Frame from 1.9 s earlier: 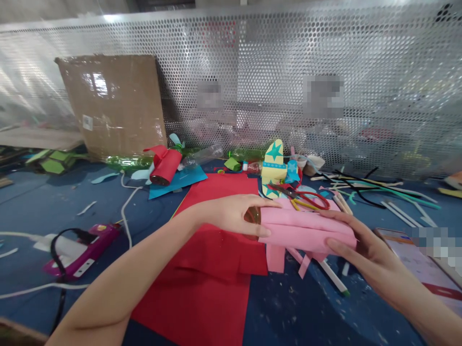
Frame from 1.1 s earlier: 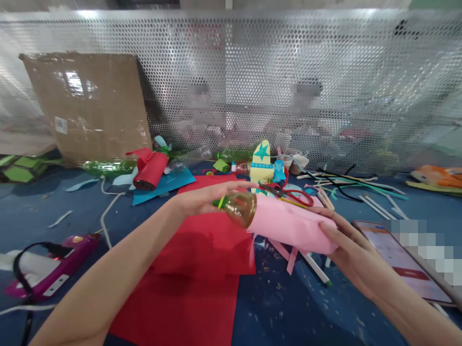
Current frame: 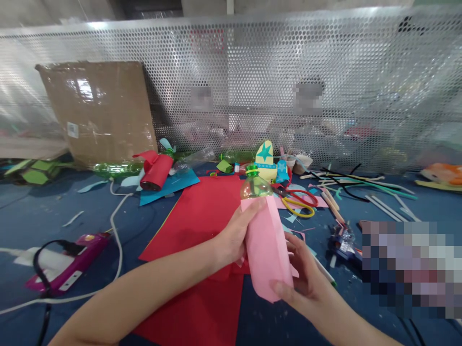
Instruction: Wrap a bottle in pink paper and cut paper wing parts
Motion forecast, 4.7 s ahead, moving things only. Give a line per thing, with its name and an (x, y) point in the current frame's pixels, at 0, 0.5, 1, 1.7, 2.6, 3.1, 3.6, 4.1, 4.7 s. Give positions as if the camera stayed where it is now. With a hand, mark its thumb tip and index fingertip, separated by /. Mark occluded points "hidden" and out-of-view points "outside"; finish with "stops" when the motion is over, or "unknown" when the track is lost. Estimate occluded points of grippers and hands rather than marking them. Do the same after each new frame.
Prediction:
plastic bottle wrapped in pink paper: (265, 240) (269, 234) (267, 234) (271, 247) (310, 236) (302, 224) (298, 222) (297, 222) (279, 210)
left hand: (264, 197)/(274, 212) (268, 201)/(270, 211) (273, 209)/(271, 218) (285, 222)/(278, 222) (311, 279)/(289, 217) (290, 238)/(274, 210) (280, 232)/(271, 203) (286, 239)/(285, 212) (271, 224)/(267, 204)
right hand: (277, 276)/(277, 237) (282, 266)/(279, 231) (280, 279)/(282, 235) (299, 255)/(304, 244) (315, 221)/(311, 217) (325, 212)/(317, 207) (317, 214)/(307, 210) (322, 210)/(306, 206) (355, 253)/(358, 247)

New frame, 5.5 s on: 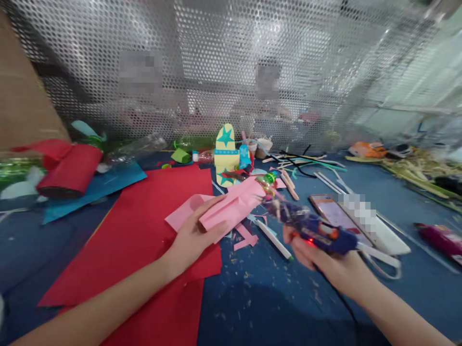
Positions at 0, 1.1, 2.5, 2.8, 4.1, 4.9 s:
plastic bottle wrapped in pink paper: (237, 203) (246, 211) stops
blue hot glue gun: (320, 231) (275, 262) (278, 262) (286, 251) (296, 225) (306, 214)
left hand: (230, 221)/(226, 199) (237, 242)/(238, 207) (237, 240)/(239, 208) (240, 238)/(238, 207) stops
right hand: (291, 233)/(287, 234) (259, 275)/(259, 269) (259, 274)/(258, 267) (273, 269)/(272, 257) (283, 233)/(302, 258) (291, 219)/(310, 240)

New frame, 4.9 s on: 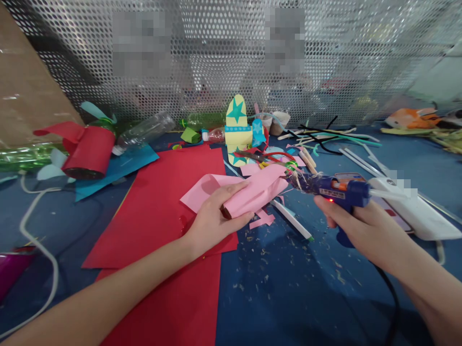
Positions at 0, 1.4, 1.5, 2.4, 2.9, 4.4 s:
plastic bottle wrapped in pink paper: (258, 189) (255, 188) (252, 186) (258, 189) (253, 184) (275, 212)
blue hot glue gun: (336, 190) (344, 190) (334, 200) (306, 233) (337, 185) hidden
left hand: (252, 214)/(250, 186) (250, 208)/(245, 182) (249, 206)/(244, 181) (252, 214)/(250, 186) (246, 205)/(242, 180) (250, 235)/(261, 197)
right hand: (314, 197)/(334, 219) (317, 198)/(320, 219) (310, 208)/(308, 223) (281, 236)/(280, 243) (326, 205)/(322, 199) (299, 218)/(296, 195)

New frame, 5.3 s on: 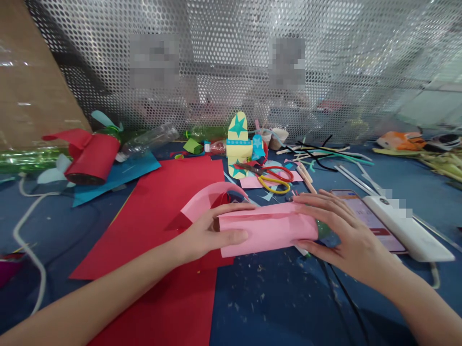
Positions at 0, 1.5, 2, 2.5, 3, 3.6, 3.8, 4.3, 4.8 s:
plastic bottle wrapped in pink paper: (273, 229) (275, 226) (276, 226) (277, 224) (280, 232) (279, 233) (273, 249) (244, 220) (224, 190)
left hand: (250, 236)/(259, 210) (248, 234)/(244, 213) (246, 235)/(242, 221) (241, 230)/(238, 218) (248, 248)/(248, 238) (242, 245)/(248, 203) (246, 248)/(256, 210) (246, 253)/(255, 212) (232, 216)/(232, 190)
right hand: (299, 237)/(293, 215) (296, 238)/(286, 213) (296, 239)/(284, 217) (297, 239)/(283, 215) (295, 244)/(276, 225) (310, 235)/(275, 242) (307, 245)/(270, 256) (289, 226)/(293, 197) (301, 225)/(301, 209)

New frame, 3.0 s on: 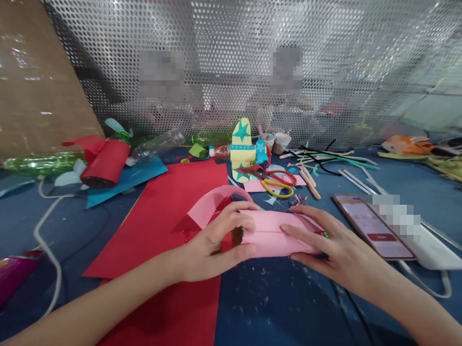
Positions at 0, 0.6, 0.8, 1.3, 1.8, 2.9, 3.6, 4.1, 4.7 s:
plastic bottle wrapped in pink paper: (283, 235) (282, 236) (276, 251) (248, 223) (229, 193) (233, 209) (243, 230) (239, 210) (247, 200)
left hand: (252, 249)/(252, 240) (247, 245)/(252, 206) (251, 249)/(260, 213) (250, 253)/(259, 215) (237, 218)/(236, 194) (237, 206)/(244, 202) (234, 206)/(241, 197) (209, 177)/(224, 182) (216, 179)/(217, 180)
right hand: (298, 247)/(279, 228) (314, 238)/(279, 244) (310, 248)/(273, 258) (292, 229)/(296, 201) (304, 229)/(304, 213) unknown

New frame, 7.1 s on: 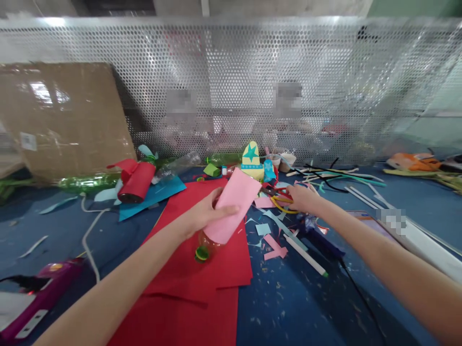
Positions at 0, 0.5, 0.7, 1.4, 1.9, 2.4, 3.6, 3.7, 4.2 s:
plastic bottle wrapped in pink paper: (229, 211) (244, 200) (239, 200) (250, 234) (260, 242) (260, 242) (279, 191) (276, 192) (265, 204)
loose pink paper piece: (243, 199) (243, 199) (243, 199) (243, 199) hidden hidden (230, 213) (231, 214) (239, 212)
scissors with red and yellow handles: (283, 199) (291, 202) (305, 209) (285, 193) (282, 198) stops
left hand: (241, 206)/(232, 191) (245, 224)/(236, 183) (238, 214)/(234, 182) (233, 225)/(258, 227) (237, 221)/(257, 210) (248, 208)/(248, 194) (228, 225)/(235, 201) (225, 222)/(234, 199) (241, 218)/(243, 190)
right hand: (285, 201)/(285, 194) (292, 206)/(293, 200) (303, 211)/(307, 210) (282, 194)/(283, 188) (257, 258)/(248, 223) (261, 243)/(250, 231) (281, 205)/(287, 189) (280, 205)/(285, 190) (272, 211)/(269, 203)

